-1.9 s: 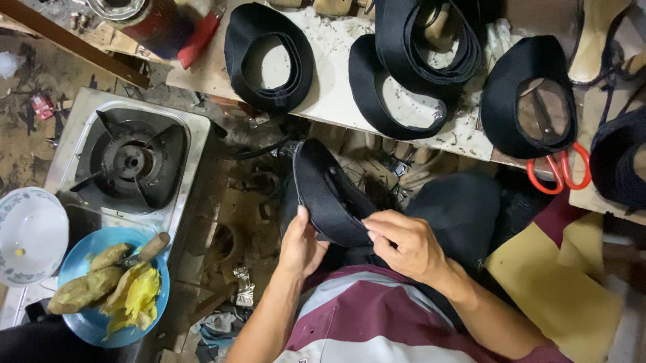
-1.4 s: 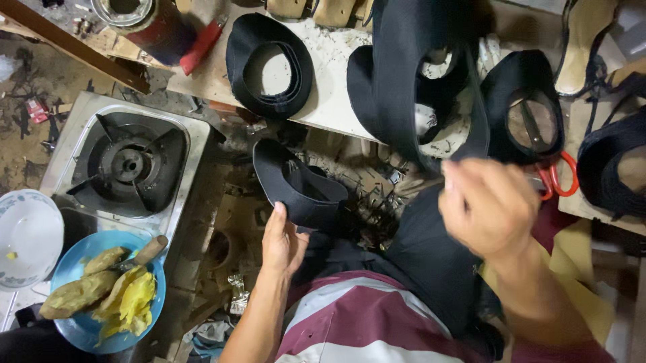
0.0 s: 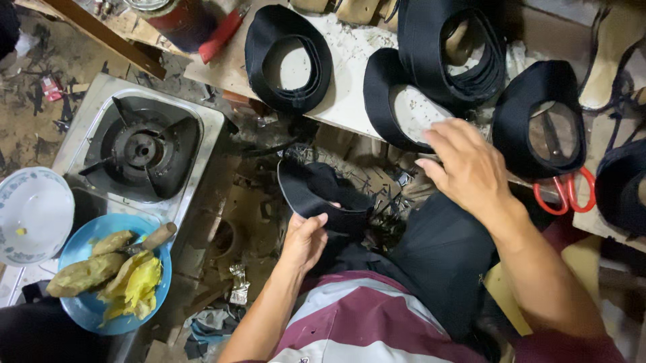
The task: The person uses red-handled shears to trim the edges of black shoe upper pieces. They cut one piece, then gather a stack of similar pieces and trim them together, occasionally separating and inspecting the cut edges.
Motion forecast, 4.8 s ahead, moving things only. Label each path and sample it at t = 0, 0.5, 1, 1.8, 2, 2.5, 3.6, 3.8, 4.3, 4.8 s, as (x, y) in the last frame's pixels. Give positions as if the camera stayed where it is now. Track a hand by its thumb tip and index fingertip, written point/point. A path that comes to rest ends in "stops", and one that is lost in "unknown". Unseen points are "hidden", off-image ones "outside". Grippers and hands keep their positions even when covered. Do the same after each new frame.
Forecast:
black shoe upper: (321, 197) (305, 198) hidden hidden hidden hidden hidden hidden hidden hidden
black shoe upper: (386, 101) (333, 197) (343, 194) (359, 205) (358, 205) (353, 215) (353, 223) (354, 224) (332, 198) (328, 189)
left hand: (325, 218)/(326, 199) (335, 222)/(341, 200) (322, 206)/(321, 181) (312, 216)/(300, 211) (310, 214)/(301, 208) (294, 215)/(293, 225) (324, 215)/(336, 217) (327, 215)/(338, 215) (315, 199)/(329, 199) (300, 187)/(325, 191)
right hand: (426, 157)/(434, 128) (378, 236)/(374, 214) (404, 252)/(384, 237) (410, 261)/(400, 245) (409, 262)/(398, 245) (404, 264)/(395, 251) (390, 249)/(385, 214) (389, 252)/(388, 214) (376, 255)/(381, 226) (381, 245)/(379, 238)

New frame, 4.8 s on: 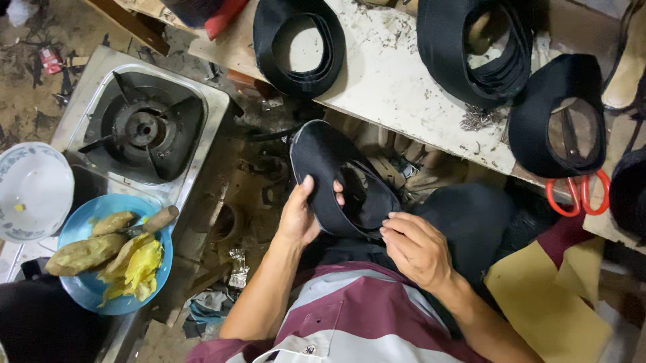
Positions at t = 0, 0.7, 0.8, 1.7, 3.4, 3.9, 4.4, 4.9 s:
black shoe upper: hidden (322, 183) (325, 185) (351, 178) outside hidden hidden hidden
black shoe upper: (335, 179) (484, 64) (469, 20) stops
left hand: (306, 176)/(332, 181) (277, 175)/(311, 199) (282, 177)/(314, 206) (312, 163)/(327, 163) unknown
right hand: (387, 239)/(385, 232) (498, 147)/(495, 141) (493, 111)/(488, 102) (405, 238)/(396, 222) outside unknown

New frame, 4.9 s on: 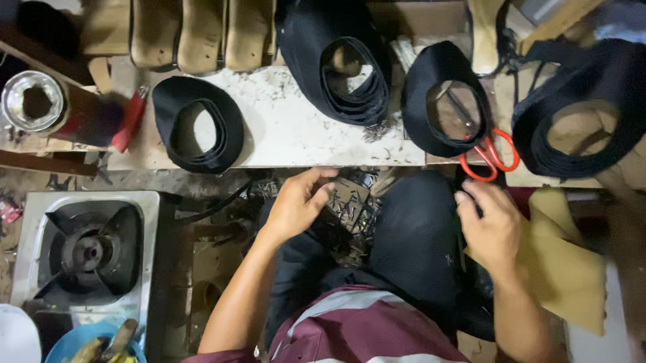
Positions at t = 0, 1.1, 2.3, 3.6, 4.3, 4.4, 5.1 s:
red-handled shears: (478, 139) (478, 139) (474, 140) (387, 221) (387, 206) (390, 215) (393, 236)
black shoe upper: (440, 85) (440, 85) (440, 85) (330, 273) (322, 250) (320, 251) (331, 223)
left hand: (330, 189)/(333, 174) (239, 185)/(218, 162) (365, 153)/(360, 132) (335, 213)/(343, 208) (354, 238)/(339, 192) (349, 231)/(330, 187) (335, 222)/(326, 182)
right hand: (459, 195)/(465, 185) (392, 248)/(393, 241) (473, 170)/(487, 148) (371, 237)/(379, 222) (374, 230)/(390, 218) (379, 236)/(394, 220) (391, 261)/(405, 230)

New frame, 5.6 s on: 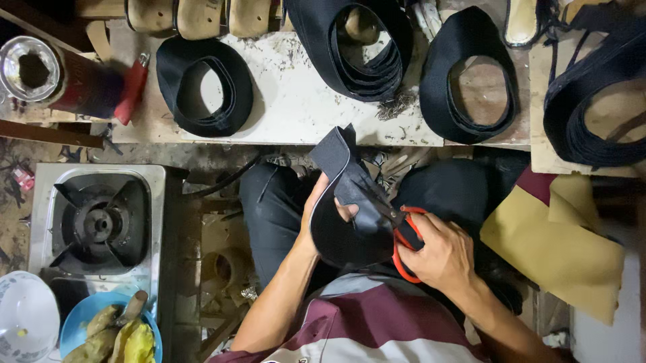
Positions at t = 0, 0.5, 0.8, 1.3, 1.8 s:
red-handled shears: (396, 222) (396, 227) (396, 229) (402, 219) (407, 231)
black shoe upper: (348, 204) (347, 210) (351, 213) (376, 213) (334, 241)
left hand: (354, 213)/(342, 164) (354, 215)/(346, 166) (356, 219)/(345, 169) (353, 207)/(351, 180) (337, 208)/(323, 175)
right hand: (398, 240)/(408, 215) (394, 241)/(402, 229) (395, 239)/(398, 230) (388, 236)/(406, 235) (396, 253)/(412, 228)

